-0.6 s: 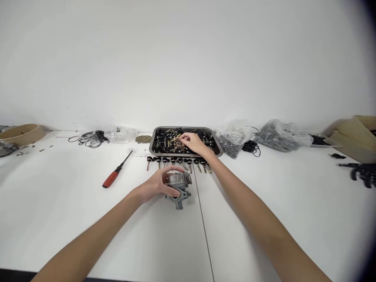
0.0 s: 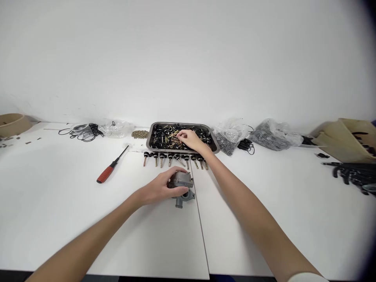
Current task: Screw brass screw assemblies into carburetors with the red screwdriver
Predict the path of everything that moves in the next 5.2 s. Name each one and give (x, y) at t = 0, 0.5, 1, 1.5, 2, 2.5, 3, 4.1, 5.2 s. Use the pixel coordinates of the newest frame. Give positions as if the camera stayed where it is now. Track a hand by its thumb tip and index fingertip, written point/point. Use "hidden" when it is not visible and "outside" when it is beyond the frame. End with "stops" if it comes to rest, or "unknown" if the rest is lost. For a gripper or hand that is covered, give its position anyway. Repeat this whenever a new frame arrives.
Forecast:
grey metal carburetor: (183, 188) (188, 191) (189, 191) (190, 191) (190, 191) (190, 192) (188, 193) (192, 197) (187, 196)
left hand: (188, 190)/(188, 174) (190, 200)/(187, 177) (189, 200)/(187, 175) (187, 197)/(187, 178) (186, 199)/(188, 178) (185, 207)/(191, 178) (179, 208)/(191, 180) (183, 208)/(190, 181) (197, 217)/(189, 200)

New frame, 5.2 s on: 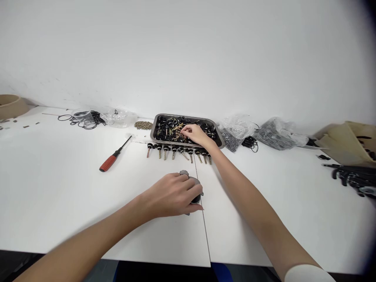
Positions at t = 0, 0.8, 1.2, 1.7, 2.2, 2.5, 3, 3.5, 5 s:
grey metal carburetor: (192, 188) (183, 184) (183, 184) (183, 184) (183, 184) (182, 182) (179, 185) stops
brass screw assembly with black head: (149, 149) (149, 149) (149, 149) (150, 146) (149, 148) (150, 147) (145, 148) (168, 182) (174, 185)
left hand: (205, 209)/(196, 192) (150, 142)/(149, 142) (152, 146)/(148, 142) (151, 148)/(150, 146) (150, 149)/(150, 147) (151, 149)/(151, 147) (147, 148)/(138, 152) (170, 179)/(159, 183) (175, 188)/(171, 182)
right hand: (183, 132)/(181, 135) (183, 133)/(181, 134) (184, 132)/(181, 134) (185, 130)/(182, 131) (183, 160)/(175, 154) (185, 198)/(179, 164) (194, 218)/(178, 167) (191, 217)/(181, 166) (187, 212)/(182, 165)

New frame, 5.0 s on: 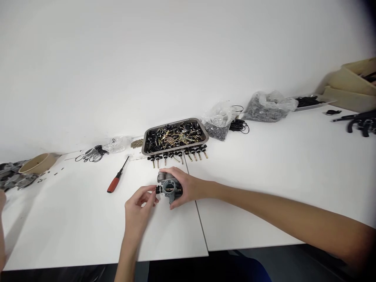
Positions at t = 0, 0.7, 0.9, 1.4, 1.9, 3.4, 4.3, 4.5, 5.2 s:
red-handled screwdriver: (117, 177) (117, 177) (117, 177) (117, 177) (115, 174) (103, 163) stops
left hand: (156, 192)/(155, 188) (157, 191)/(158, 191) (157, 191)/(157, 190) (144, 174)/(144, 173) (122, 173)/(114, 177) (111, 159)/(110, 161) stops
right hand: (172, 210)/(160, 171) (173, 211)/(160, 171) (173, 211)/(160, 171) (173, 212)/(159, 171) (171, 210)/(158, 171) (169, 211)/(157, 172) (176, 137)/(177, 138) stops

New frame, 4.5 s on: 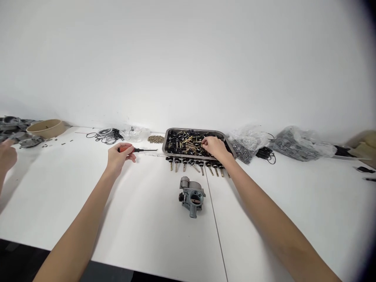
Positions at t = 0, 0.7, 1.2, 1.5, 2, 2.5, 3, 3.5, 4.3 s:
red-handled screwdriver: (135, 150) (136, 150) (138, 151) (138, 150) (143, 151) stops
round brass disc: hidden hidden hidden (204, 147) (201, 194) stops
right hand: (205, 145)/(203, 145) (203, 147)/(204, 146) (205, 141)/(204, 140) (206, 145)/(202, 146) (201, 190)/(201, 202) (204, 194)/(196, 199) stops

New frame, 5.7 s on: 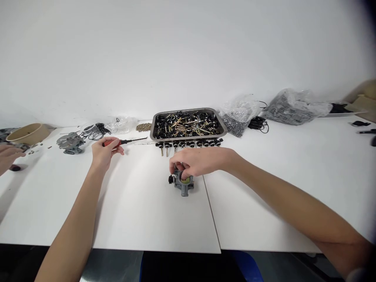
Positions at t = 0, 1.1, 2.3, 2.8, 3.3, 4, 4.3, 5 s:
red-handled screwdriver: (122, 142) (115, 134) (131, 141) (131, 143) (136, 110) (135, 103) (136, 108) (162, 128)
left hand: (121, 140)/(118, 141) (110, 133)/(108, 135) (125, 139)/(122, 139) (126, 139)/(123, 140) (141, 106)/(131, 90) (143, 90)/(137, 72) (146, 98)/(141, 76) (175, 123)/(173, 103)
right hand: (185, 178)/(175, 175) (174, 158)/(172, 157) (168, 147)/(169, 147) (167, 149)/(170, 149) (169, 152)/(170, 150) (170, 157)/(169, 154) (196, 185)/(165, 163) (194, 187)/(167, 180)

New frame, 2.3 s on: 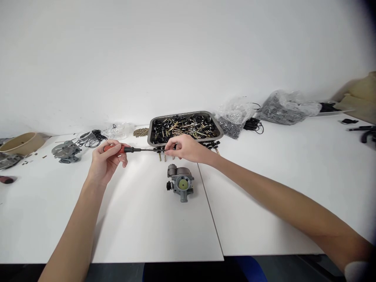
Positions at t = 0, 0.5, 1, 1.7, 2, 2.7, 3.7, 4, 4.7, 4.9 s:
red-handled screwdriver: (128, 149) (129, 150) (132, 120) (130, 114) (131, 119) (158, 137) (173, 145) (174, 146) (176, 147) (180, 146)
left hand: (122, 147)/(119, 147) (123, 147)/(120, 148) (137, 116)/(126, 100) (138, 102)/(131, 84) (141, 109)/(136, 88) (171, 132)/(168, 112) (182, 142)/(186, 125) (184, 143)/(187, 126) (188, 144)/(194, 121) (192, 145)/(195, 119)
right hand: (166, 153)/(167, 153) (165, 155)/(168, 155) (166, 158)/(168, 157) (168, 164)/(167, 160) (195, 191)/(163, 170) (193, 192)/(166, 187) (194, 194)/(167, 186) (194, 194)/(167, 186) (192, 195)/(167, 186) (191, 195)/(167, 186)

